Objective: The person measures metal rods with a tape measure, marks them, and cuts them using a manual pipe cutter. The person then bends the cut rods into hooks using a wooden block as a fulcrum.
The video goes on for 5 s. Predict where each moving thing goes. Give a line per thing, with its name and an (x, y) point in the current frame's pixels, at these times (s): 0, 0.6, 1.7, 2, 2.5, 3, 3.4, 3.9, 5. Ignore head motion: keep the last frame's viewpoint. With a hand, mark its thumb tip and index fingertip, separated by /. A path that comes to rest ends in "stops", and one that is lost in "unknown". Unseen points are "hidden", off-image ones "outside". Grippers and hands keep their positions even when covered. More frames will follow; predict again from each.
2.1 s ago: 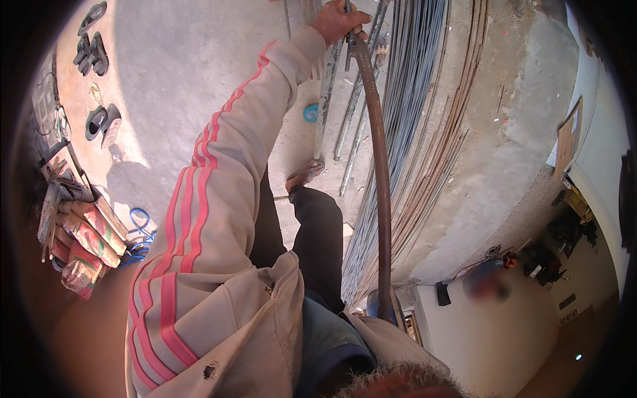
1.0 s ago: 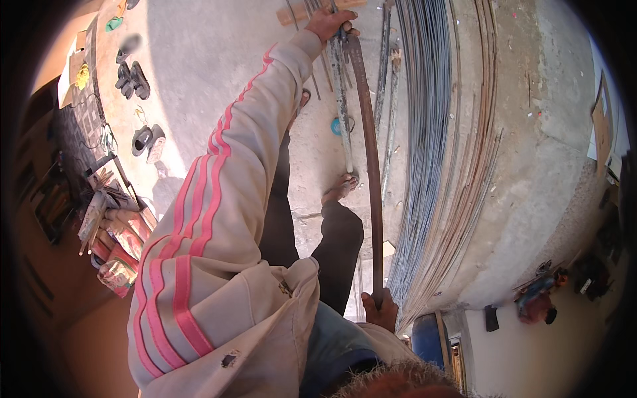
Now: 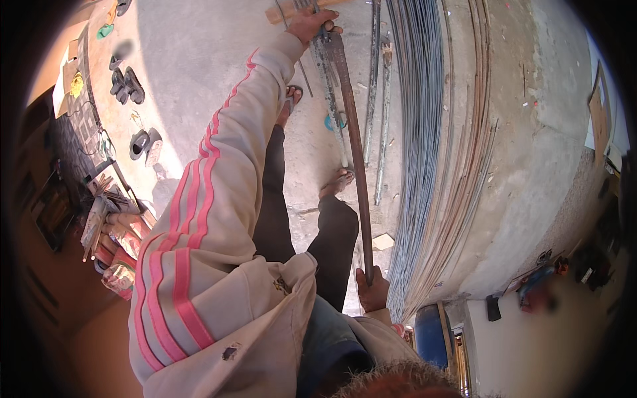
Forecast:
rusty brown rebar bending bar: (356, 149) (322, 137) (322, 132) (321, 133) (308, 140) (366, 148) (385, 152) (391, 130) (391, 130)
silver pipe-handled rebar bender: (329, 98) (326, 106) (318, 98) (316, 102) (310, 106) (322, 102) (326, 96) (325, 88) (344, 92)
steel rod with hooked ends: (314, 5) (283, 1) outside outside outside outside outside outside outside
left hand: (331, 14)/(331, 18) (304, 12)/(303, 15) (290, 1)/(285, 6) outside/(280, 5) (272, 10)/(262, 18) (298, 6)/(290, 12) outside/(301, 11) outside/(308, 12) (401, 17)/(401, 25)
right hand: (359, 270)/(367, 277) (334, 239)/(340, 244) (328, 214)/(334, 217) (326, 204)/(331, 208) (315, 215)/(321, 219) (318, 222)/(318, 228) (358, 210)/(359, 212) (328, 148)/(345, 131) (300, 127)/(302, 128)

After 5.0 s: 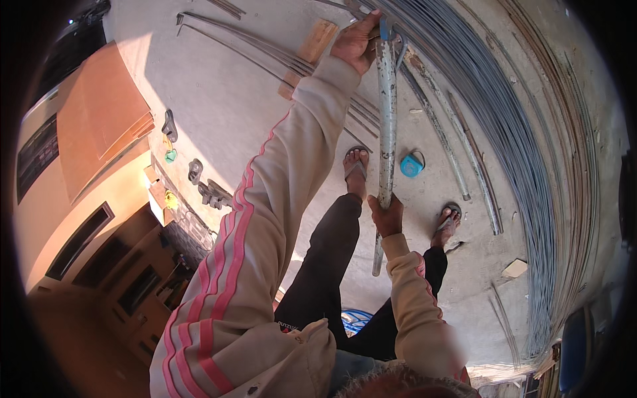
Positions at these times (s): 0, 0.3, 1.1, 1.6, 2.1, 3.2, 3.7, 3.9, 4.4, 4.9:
rusty brown rebar bending bar: (474, 151) (474, 151) (474, 151) (474, 151) (474, 151) (474, 151) (471, 206) (470, 206) (467, 202) (461, 197)
silver pipe-handled rebar bender: (387, 139) (383, 151) (456, 188) (456, 179) (413, 200) (406, 264) (407, 280) (408, 281) (408, 272) (412, 270)
steel rod with hooked ends: (340, 7) (356, 13) (359, 53) (375, 58) (387, 63) stops
left hand: (373, 13)/(384, 20) (389, 22)/(396, 28) (392, 67)/(393, 72) (390, 68)/(391, 73) (387, 139)/(404, 143) (382, 196)/(396, 204) (385, 196)/(398, 206) (388, 195)/(400, 205) (385, 195)/(400, 206) (390, 192)/(407, 202)
right hand: (368, 196)/(373, 194) (352, 207)/(359, 212) (425, 218)/(429, 220) (437, 194)/(442, 200) (415, 263)/(421, 259) (482, 204)/(485, 204) (468, 260)/(466, 267) (474, 255)/(470, 267) (464, 262)/(461, 273) (457, 257)/(460, 266)

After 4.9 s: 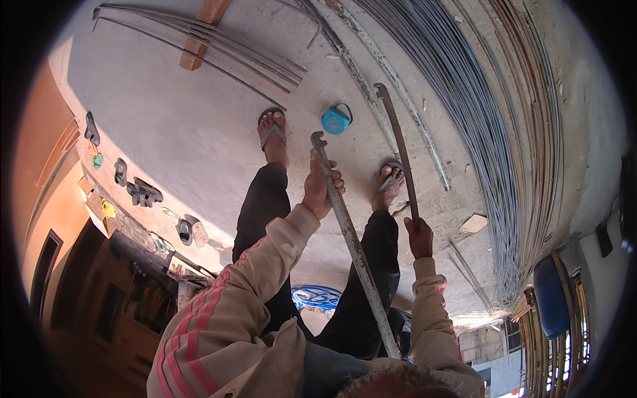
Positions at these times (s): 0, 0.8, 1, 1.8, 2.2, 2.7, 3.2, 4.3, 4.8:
rusty brown rebar bending bar: (402, 151) (366, 129) (374, 107) (286, 140) stops
silver pipe-handled rebar bender: (353, 244) (350, 233) (342, 223) (349, 175) (347, 176) (281, 195) (163, 206) (147, 190) (183, 191)
steel rod with one bent end: (197, 57) (197, 57) (197, 57) (197, 57) (162, 57) (73, 87) hidden (34, 131) (36, 124)
left hand: (312, 154)/(334, 164) (295, 145)/(319, 152) (288, 144)/(314, 150) (234, 84)/(243, 86) (212, 83)/(219, 86) (84, 98)/(80, 105) unknown
right hand: (406, 219)/(411, 229) (407, 201)/(414, 203) (418, 167)/(425, 168) (343, 207)/(355, 197) (341, 219)/(355, 215) (278, 263)/(295, 232) (173, 244)/(184, 235) (156, 219)/(160, 209) (190, 223)/(204, 216)

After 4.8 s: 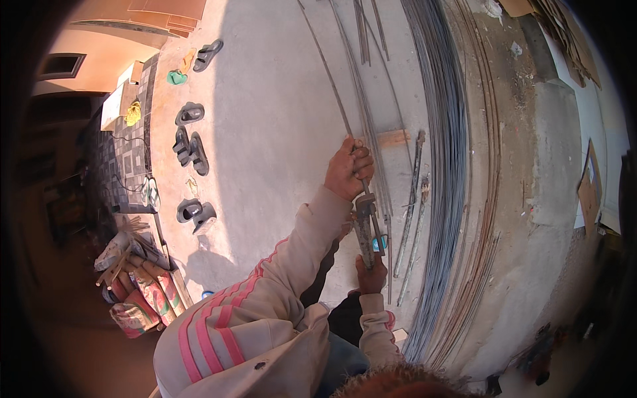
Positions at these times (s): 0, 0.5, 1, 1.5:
steel rod with one bent end: (331, 82) (349, 120) (352, 134) (353, 130)
left hand: (349, 134)/(359, 144) (356, 134)/(363, 147) (356, 149)/(366, 160) (358, 150)/(363, 164)

